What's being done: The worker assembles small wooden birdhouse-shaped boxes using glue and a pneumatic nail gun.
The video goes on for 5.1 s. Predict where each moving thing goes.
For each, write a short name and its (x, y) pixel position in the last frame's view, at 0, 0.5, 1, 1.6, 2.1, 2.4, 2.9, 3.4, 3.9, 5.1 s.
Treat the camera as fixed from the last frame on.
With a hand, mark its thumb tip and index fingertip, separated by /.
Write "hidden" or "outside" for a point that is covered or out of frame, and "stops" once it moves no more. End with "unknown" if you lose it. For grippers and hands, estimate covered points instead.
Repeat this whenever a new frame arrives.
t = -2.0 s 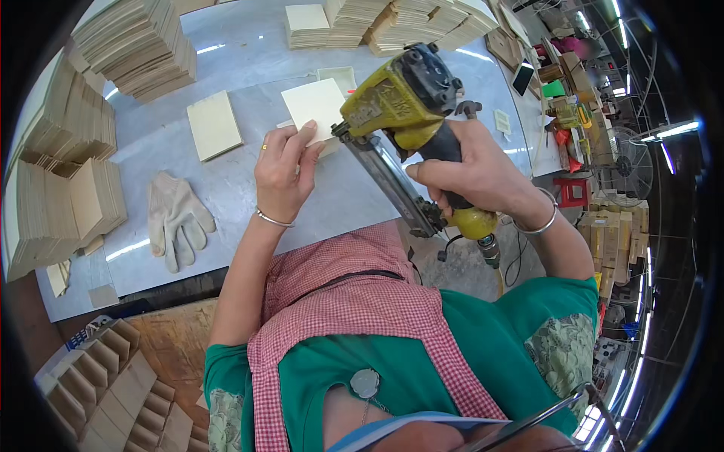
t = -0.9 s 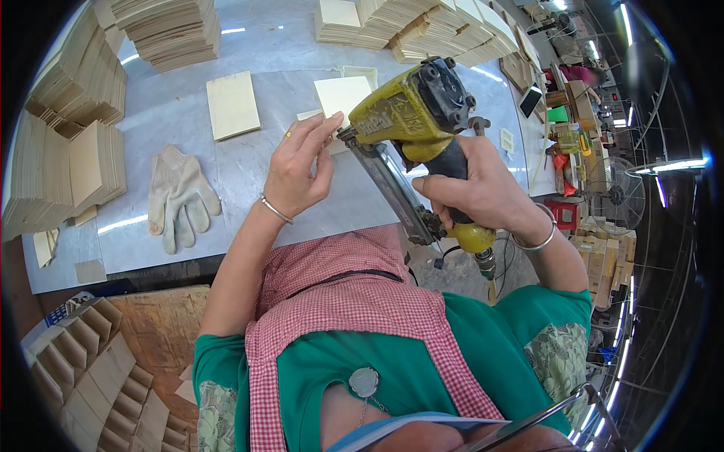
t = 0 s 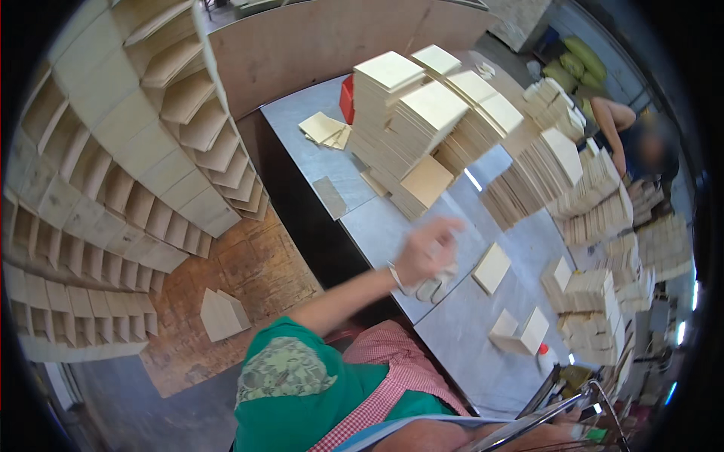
yellow pneumatic nail gun: (566, 386) hidden hidden hidden hidden hidden hidden hidden (525, 394) (524, 397)
red house-shaped box: (347, 99) (366, 84) (322, 81) (278, 122) (269, 93) (268, 73) (284, 60) (330, 73) hidden hidden
left hand: (450, 245)/(461, 230) (366, 91)/(364, 87) (291, 77)/(303, 79) (273, 106)/(287, 102) (262, 98)/(274, 96) (256, 101)/(259, 96) (255, 87)/(264, 83) (319, 70)/(319, 73) (286, 112)/(288, 109) (477, 333)/(485, 317)
right hand: (555, 399)/(557, 400) (556, 416)/(553, 422) (538, 413)/(542, 414) (520, 410)/(531, 414) (499, 448)/(508, 449) (515, 396)/(527, 398) (519, 390)/(535, 388) (517, 391)/(541, 387) (510, 398)/(526, 397) (505, 406)/(518, 401)

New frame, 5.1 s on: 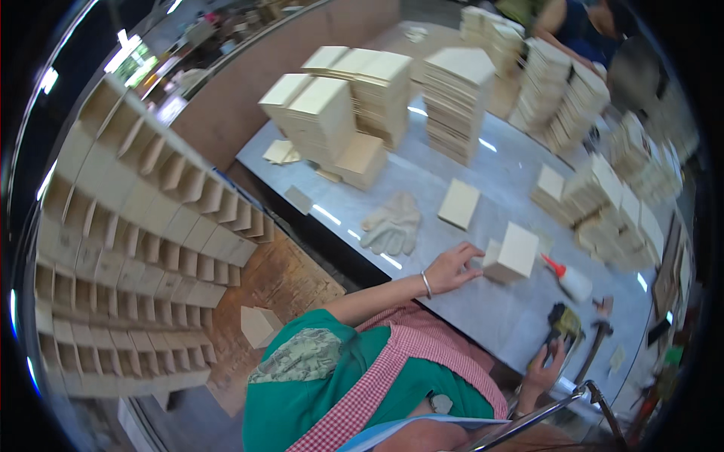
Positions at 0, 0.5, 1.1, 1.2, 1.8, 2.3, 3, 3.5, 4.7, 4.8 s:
red house-shaped box: hidden (277, 111) (269, 114) (257, 117) (213, 94) (335, 7) (536, 33) (549, 58) (524, 79) (531, 87)
left hand: (473, 274)/(476, 255) (284, 148)/(277, 144) (277, 120)/(273, 122) (260, 121)/(257, 128) (200, 108)/(203, 109) (295, 15)/(299, 15) (515, 13)/(509, 12) (530, 21)/(529, 32) (538, 42)/(532, 45) (533, 39)/(531, 42)
right hand: (545, 349)/(559, 339) (506, 337)/(509, 331) (503, 342)/(507, 336) (505, 339)/(509, 335) (503, 324)/(505, 324) (490, 326)/(492, 324) (492, 323)/(494, 322) (486, 326)/(493, 323) (490, 332)/(496, 328) (489, 332)/(495, 328)

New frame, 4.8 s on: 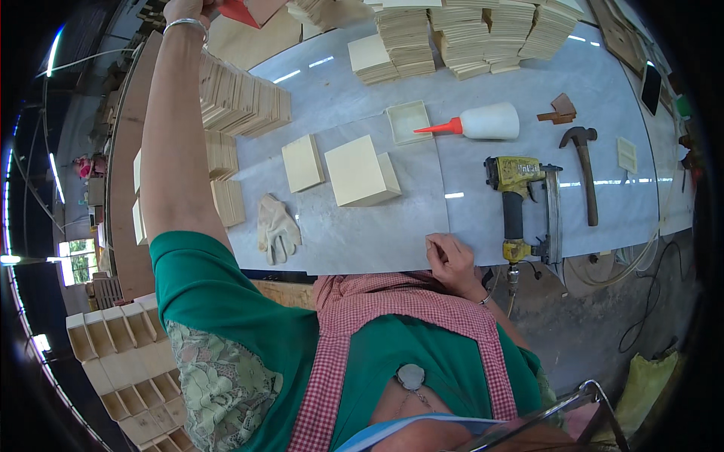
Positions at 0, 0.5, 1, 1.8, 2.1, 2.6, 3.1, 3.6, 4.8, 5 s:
U-shaped wooden frame: (362, 175) (362, 175) (362, 175) (362, 175) (362, 175) (362, 175) (362, 175) (361, 188) (374, 215) (375, 199)
red house-shaped box: (250, 10) outside outside outside outside outside hidden hidden hidden hidden
white glue bottle with red nozzle: (482, 122) (482, 122) (482, 122) (482, 122) (482, 122) (482, 122) (482, 122) (482, 122) (491, 123) (525, 100)
left hand: outside outside outside outside outside outside (303, 172)/(312, 162) (338, 204)/(351, 201) (355, 235)/(339, 180) (357, 225)/(339, 171)
right hand: (431, 245)/(431, 238) (425, 241)/(427, 235) (425, 240)/(425, 236) (422, 251)/(424, 243) (421, 248)/(424, 239) (425, 251)/(427, 247) (432, 233)/(433, 228) (448, 231)/(446, 228) (499, 146)/(504, 109) (530, 117)/(541, 81)

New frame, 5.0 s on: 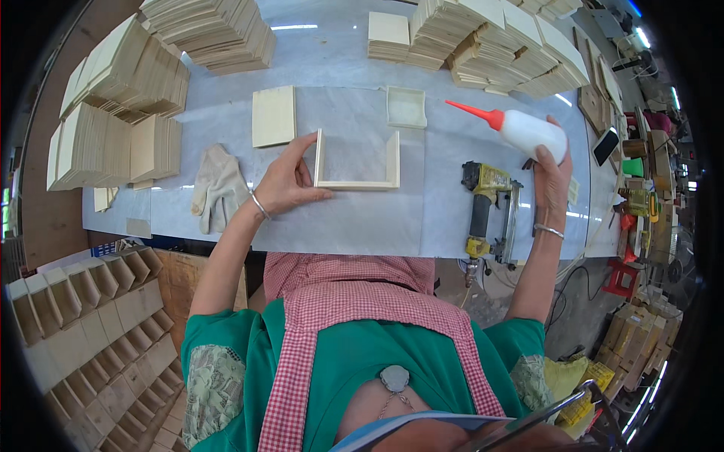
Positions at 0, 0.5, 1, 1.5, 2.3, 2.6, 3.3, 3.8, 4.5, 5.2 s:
white glue bottle with red nozzle: (525, 132) (434, 151) (412, 146) (408, 143) (414, 101) (426, 116) (416, 151) (459, 165) (489, 171) (488, 129)
right hand: (527, 146)/(537, 122) (457, 143)/(466, 111) (429, 141)/(445, 102) (424, 138)/(442, 99) (430, 92)/(446, 65) (445, 108)/(457, 83) (435, 142)/(452, 110) (481, 159)/(494, 130) (509, 169)/(520, 144) (506, 123)/(515, 108)

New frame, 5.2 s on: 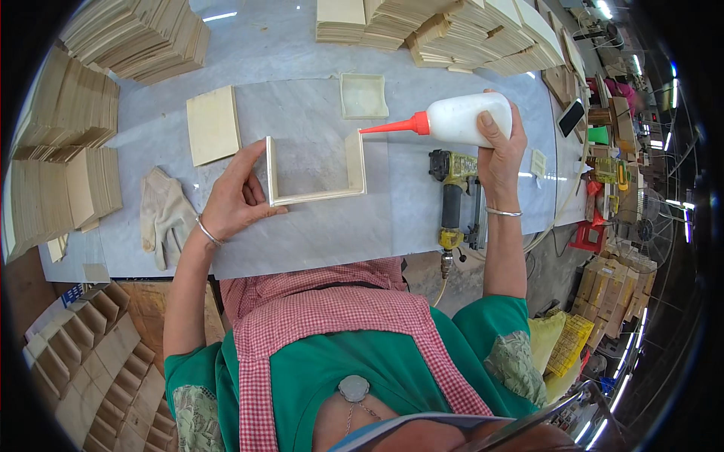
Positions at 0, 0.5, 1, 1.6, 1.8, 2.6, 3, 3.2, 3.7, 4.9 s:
white glue bottle with red nozzle: (462, 120) (442, 102) (427, 107) (433, 106) stops
pentagonal wooden panel: hidden hidden hidden hidden hidden (145, 137) (173, 118) (181, 115) (180, 124) (173, 147)
left hand: (282, 213)/(267, 143) (257, 202)/(239, 139) unknown
right hand: (481, 111)/(488, 92) (469, 85)/(451, 86) (451, 104)/(460, 97) (464, 144)/(471, 132) (468, 150)/(475, 137) (386, 201)/(391, 183) (385, 201)/(389, 187) (383, 200)/(387, 185) (366, 205)/(369, 191) (355, 237)/(355, 226)

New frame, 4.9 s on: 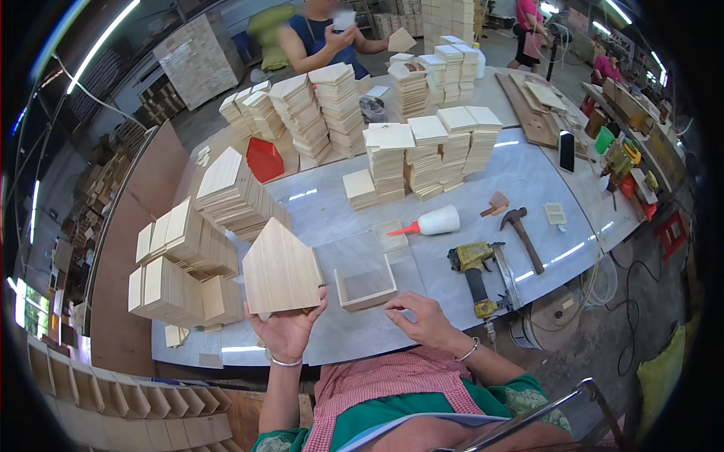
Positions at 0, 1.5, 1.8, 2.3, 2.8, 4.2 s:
pentagonal wooden panel: (281, 270) (355, 273) (356, 272) (357, 265) (348, 264) (365, 273)
left hand: (244, 303)/(285, 270) (344, 307)/(319, 282) (329, 299)/(320, 281) (328, 290)/(327, 276) (355, 309)/(361, 297) (349, 306)/(338, 292)
right hand: (391, 316)/(390, 309) (383, 293)/(377, 287) (387, 286)/(382, 283) (385, 275)/(377, 275) (374, 276)/(372, 285) (401, 271)/(402, 262)

